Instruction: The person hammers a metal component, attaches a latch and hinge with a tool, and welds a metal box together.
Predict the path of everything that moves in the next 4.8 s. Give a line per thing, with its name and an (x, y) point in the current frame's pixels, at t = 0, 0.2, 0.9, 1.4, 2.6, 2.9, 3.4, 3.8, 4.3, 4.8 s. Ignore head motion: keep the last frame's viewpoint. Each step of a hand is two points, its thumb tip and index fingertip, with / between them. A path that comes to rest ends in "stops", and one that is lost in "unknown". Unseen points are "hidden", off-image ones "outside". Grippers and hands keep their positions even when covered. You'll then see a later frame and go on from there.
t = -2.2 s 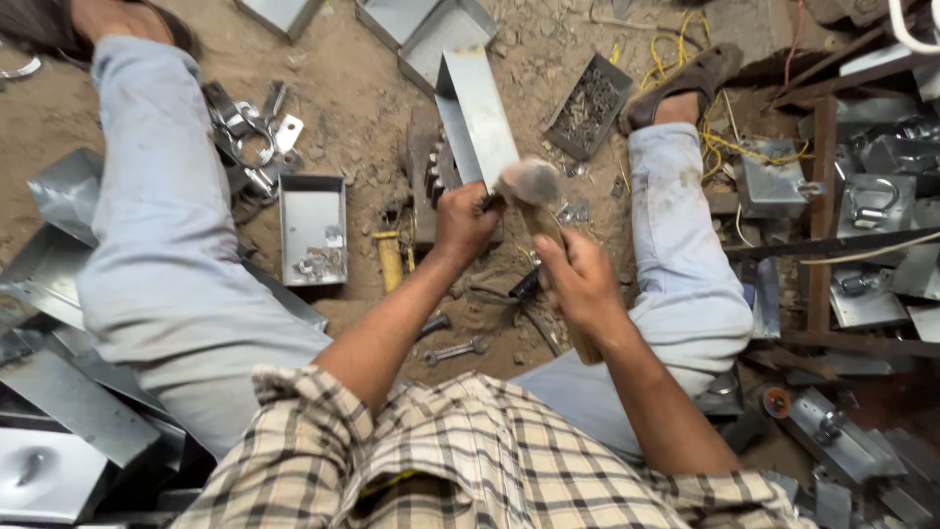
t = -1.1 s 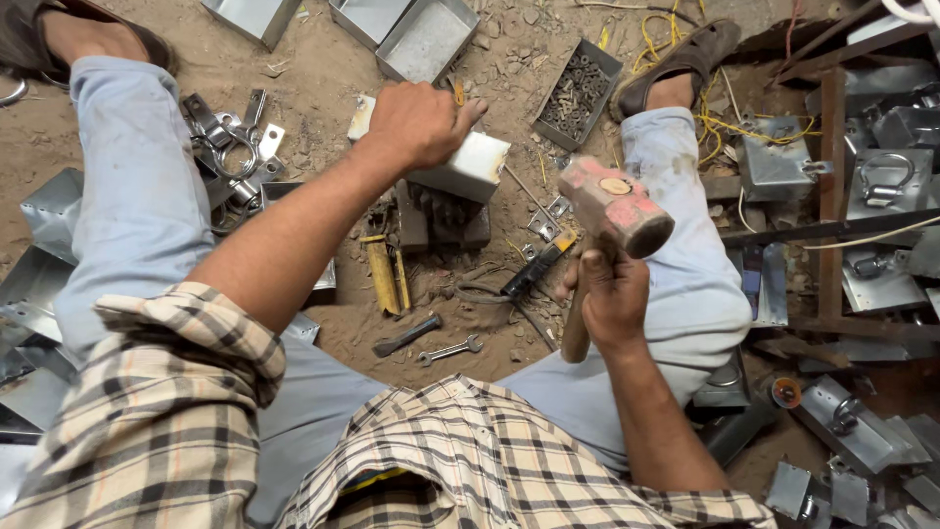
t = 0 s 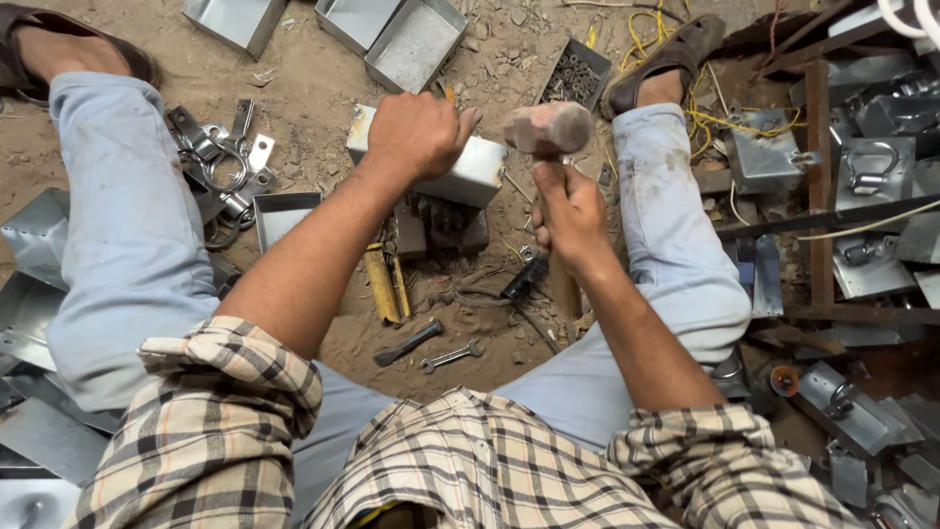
wooden-handled sledge hammer: (551, 169) (555, 189) (622, 230) (599, 188) (559, 183) (565, 169) (550, 191) (541, 204) (538, 201) (540, 196)
open galvanized metal box with dimple: (430, 156) (434, 162) (493, 114) (476, 132) (450, 140) (451, 139) (447, 140) (453, 139) (453, 139) (446, 144)
left hand: (479, 114)/(436, 149) (487, 128)/(433, 156) (513, 166)/(505, 166) (517, 174)/(511, 170) (498, 183)/(485, 186) stops
right hand: (542, 164)/(533, 186) (545, 183)/(538, 202) (627, 229)/(600, 238) (587, 197)/(582, 225) (550, 184)/(560, 216) (553, 173)/(558, 211) (544, 203)/(554, 227) (529, 210)/(542, 236) (538, 209)/(542, 231) (531, 202)/(543, 229)

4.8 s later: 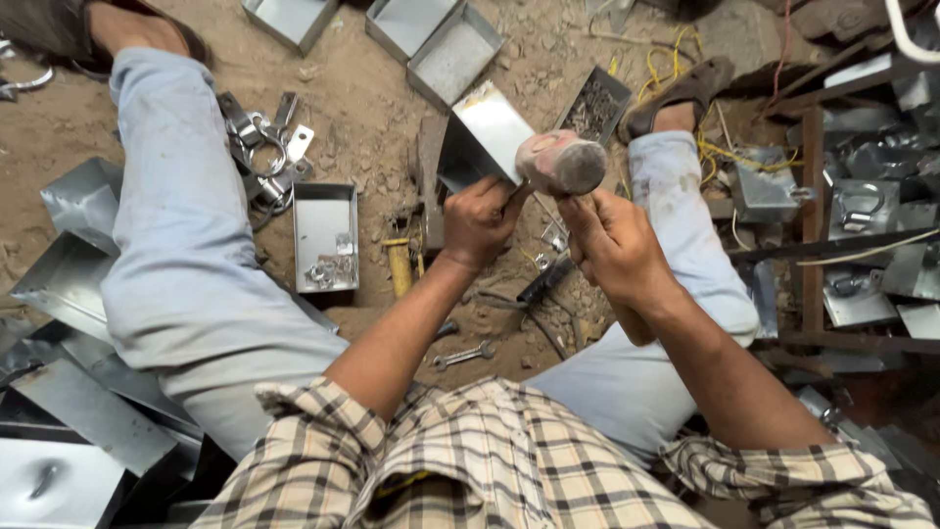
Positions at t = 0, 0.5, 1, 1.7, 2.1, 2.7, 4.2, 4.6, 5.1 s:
wooden-handled sledge hammer: (576, 198) (592, 198) (632, 209) (590, 167) (596, 154) (604, 128) (615, 218) (547, 203) (556, 201)
open galvanized metal box with dimple: (483, 143) (491, 128) (484, 141) (480, 151) (482, 150) (480, 150) (446, 125) (448, 129) (452, 132)
left hand: (528, 187)/(518, 190) (512, 153)/(518, 144) (486, 75)/(478, 87) (519, 79)/(476, 115) (523, 80)/(477, 113) (515, 75)/(473, 114) (494, 182)/(486, 178) (496, 196)/(492, 196) (497, 194)/(491, 203)
right hand: (568, 202)/(575, 231) (590, 200)/(577, 227) (638, 214)/(610, 239) (588, 170)/(571, 198) (598, 148)/(579, 177) (594, 129)/(580, 157) (616, 215)/(594, 238) (533, 201)/(539, 228) (545, 201)/(542, 223)

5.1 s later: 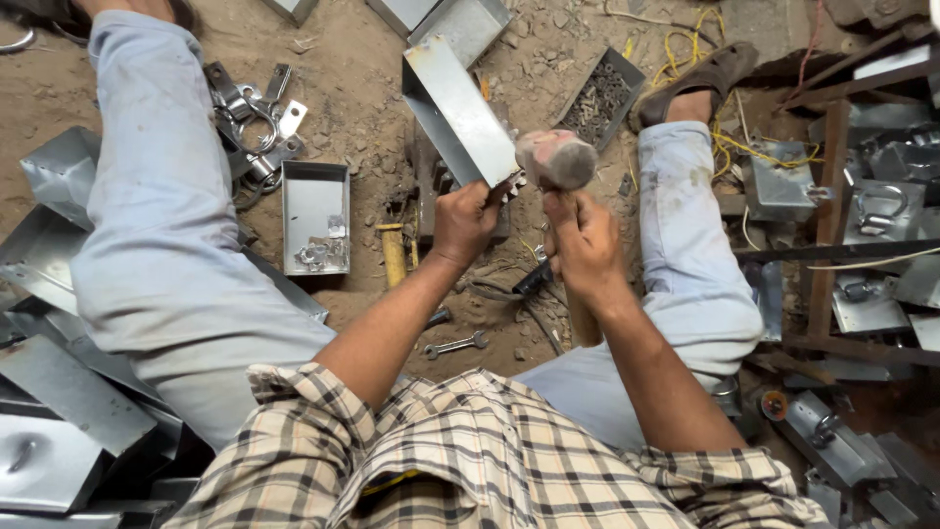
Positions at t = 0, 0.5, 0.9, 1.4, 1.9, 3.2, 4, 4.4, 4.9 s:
wooden-handled sledge hammer: (562, 194) (548, 203) (542, 215) (539, 213) (625, 243) (606, 162) (578, 255) (574, 255) (573, 248)
open galvanized metal box with dimple: (458, 118) (456, 111) (458, 115) (462, 109) (461, 117) (488, 163) (485, 110) (483, 129) (530, 110)
left hand: (502, 185)/(496, 193) (501, 184)/(491, 198) (499, 185)/(493, 193) (498, 193)/(488, 196) (450, 88)/(456, 106) (510, 111)/(484, 135) (418, 111)/(424, 115) (456, 198)/(440, 173) (629, 469)/(657, 433)
right hand: (550, 194)/(547, 216) (534, 204)/(537, 231) (528, 217)/(532, 242) (531, 217)/(531, 242) (624, 239)/(600, 249) (600, 166)/(580, 199) (584, 234)/(563, 257) stops

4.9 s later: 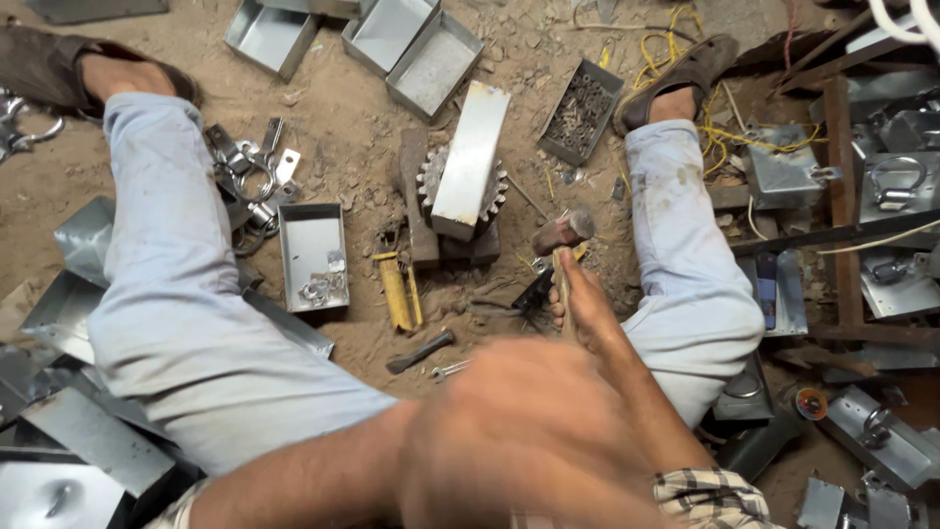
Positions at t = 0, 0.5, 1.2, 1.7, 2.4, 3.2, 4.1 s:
wooden-handled sledge hammer: (566, 264) (562, 273) (561, 274) (561, 276) (550, 222) (586, 257) (518, 206)
open galvanized metal box with dimple: (470, 159) (470, 159) (470, 159) (469, 159) (424, 174) (447, 154) (435, 140)
left hand: (572, 498)/(606, 459) outside (538, 200)/(504, 153) (452, 193)/(474, 130) (459, 217)/(452, 156) (462, 203)/(458, 161) (485, 194)/(466, 185)
right hand: (568, 249)/(554, 276) (566, 250)/(551, 280) (565, 253)/(548, 283) (568, 255)/(550, 286) (547, 220)/(532, 241) (585, 248)/(570, 266) (500, 212)/(507, 232)

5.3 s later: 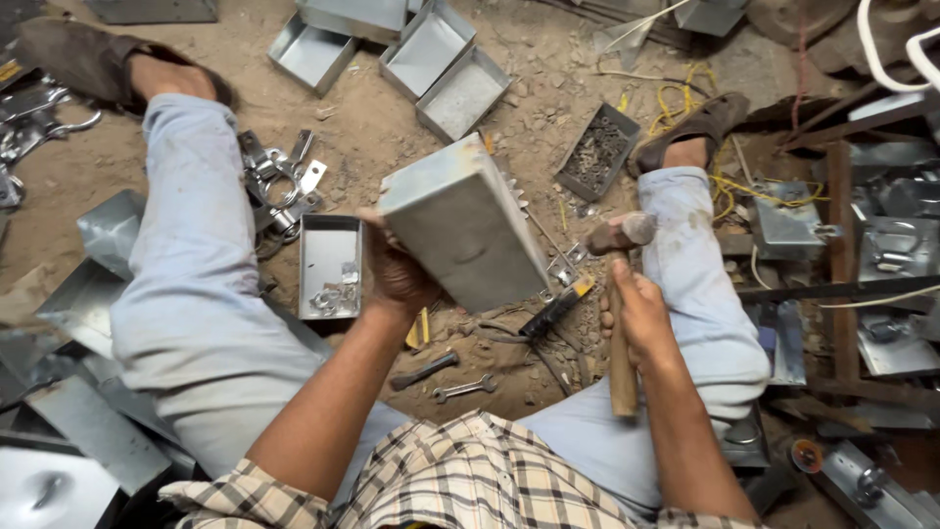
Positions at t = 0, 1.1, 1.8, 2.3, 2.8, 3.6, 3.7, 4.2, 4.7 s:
wooden-handled sledge hammer: (620, 275) (585, 283) (612, 236) (614, 252) stops
open galvanized metal box with dimple: (463, 223) (451, 251) (461, 225) (515, 193) (482, 209) (492, 192) (494, 193) (485, 202) (485, 202)
left hand: (369, 218)/(434, 185) (345, 244)/(403, 214) (357, 232)/(406, 225) (469, 200)/(454, 198) (475, 282)/(455, 263) (471, 268)/(459, 218) (472, 269)/(460, 223) (440, 255)/(429, 197) (352, 224)/(326, 236)
right hand: (619, 260)/(607, 281) (581, 281)/(575, 289) (603, 246)/(615, 247) (603, 222)/(601, 210) (531, 247)/(523, 231) (549, 231)/(533, 219) (572, 222)/(557, 213) (569, 244)/(567, 241) (447, 356)/(443, 347)

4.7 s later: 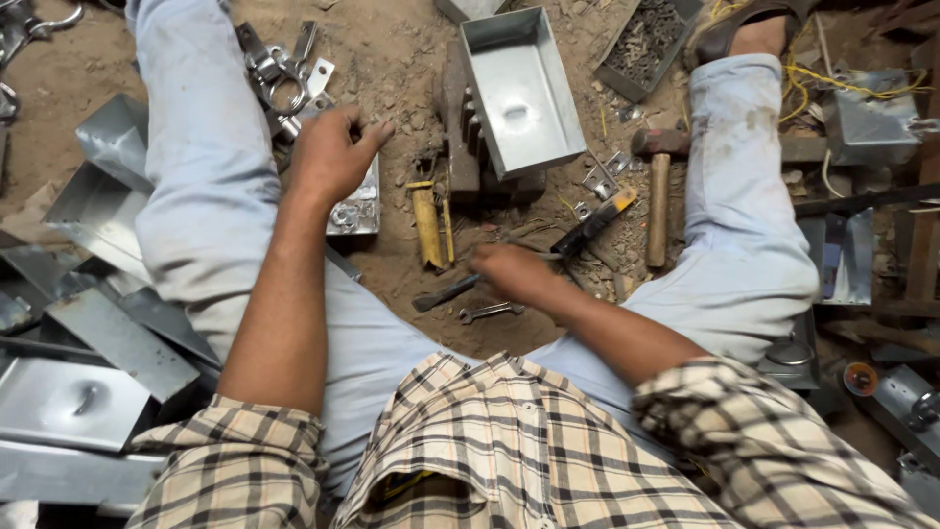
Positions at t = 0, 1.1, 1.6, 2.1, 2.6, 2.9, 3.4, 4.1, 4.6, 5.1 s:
wooden-handled sledge hammer: (660, 176) (660, 176) (675, 166) (662, 178) (663, 162) (689, 123) (704, 61) (598, 63) (652, 17) (669, 107)
dark steel chisel punch: (448, 291) (472, 246) (435, 181) (485, 84) (529, 82) (530, 81) (535, 90) (532, 82) (531, 91) (520, 70)
left hand: (386, 131)/(359, 145) (466, 272)/(477, 247) (449, 187)/(460, 174) (490, 77)/(487, 69) (549, 92)/(535, 68) (550, 93)/(533, 66) (552, 101)/(543, 91) (543, 97)/(538, 75) (544, 108)/(540, 86) (539, 72)/(540, 58)
right hand: (484, 279)/(480, 269) (489, 260)/(479, 246) (653, 179)/(654, 172) (653, 199)/(664, 199) (660, 155)/(660, 196) (678, 145)/(661, 162) (686, 142)/(652, 153) (616, 103)/(604, 145) (658, 81)/(626, 127) (660, 142)/(650, 165)

